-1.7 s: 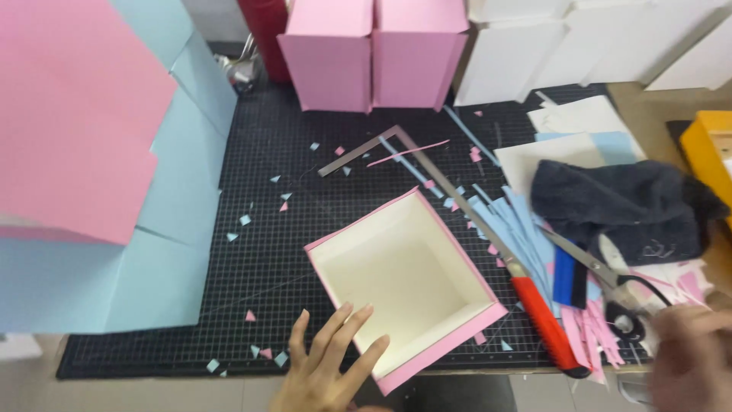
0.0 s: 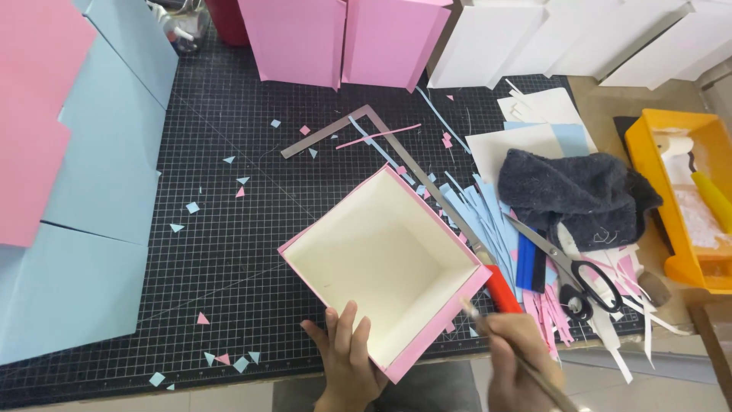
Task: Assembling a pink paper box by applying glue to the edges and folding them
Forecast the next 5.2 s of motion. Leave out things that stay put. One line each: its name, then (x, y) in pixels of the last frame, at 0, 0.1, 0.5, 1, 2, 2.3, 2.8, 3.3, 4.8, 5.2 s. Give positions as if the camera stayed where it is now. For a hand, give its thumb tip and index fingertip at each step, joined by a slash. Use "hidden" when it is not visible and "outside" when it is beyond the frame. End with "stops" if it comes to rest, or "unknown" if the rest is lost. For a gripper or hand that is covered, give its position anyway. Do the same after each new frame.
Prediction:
open pink paper box with cream interior: (385, 272) (386, 273) (380, 273) (379, 275) (383, 272) (386, 270) (379, 258) (385, 234) stops
wooden-handled glue brush: (520, 359) (466, 383) (593, 301) (589, 326) (573, 329) (559, 316) (511, 378) outside (470, 358) (485, 339)
left hand: (391, 363)/(366, 324) (391, 362)/(367, 326) (381, 356)/(366, 333) (389, 355)/(367, 335) (393, 361)/(372, 325) (400, 360)/(376, 321) (414, 350)/(390, 324) (327, 221)/(307, 184) (397, 328)/(380, 282) (395, 328)/(381, 288)
right hand: (487, 360)/(482, 351) (450, 373)/(463, 378) (542, 279)/(529, 282) (530, 297)/(518, 300) (523, 290)/(512, 291) (504, 291)/(494, 294) (467, 356)/(450, 348) outside (424, 332)/(426, 339) (438, 312)/(441, 310)

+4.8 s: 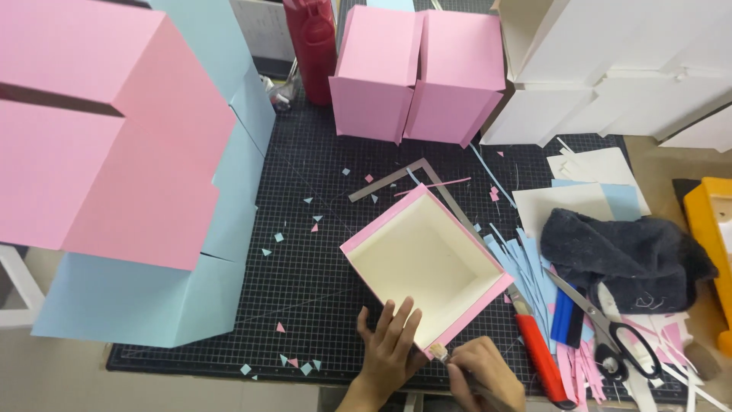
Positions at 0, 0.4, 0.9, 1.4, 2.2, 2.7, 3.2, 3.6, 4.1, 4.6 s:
wooden-handled glue brush: (483, 390) (498, 376) (544, 343) (499, 402) (597, 329) (596, 310) (605, 308) (497, 394) (472, 409) (470, 408)
right hand: (449, 363)/(449, 369) (462, 348)/(465, 347) (500, 310)/(500, 317) (454, 371)/(447, 375) (533, 294)/(526, 300) (541, 287)/(535, 296) (548, 284)/(539, 296) (452, 352)/(452, 364) (441, 377)/(446, 377) (443, 369)/(443, 375)

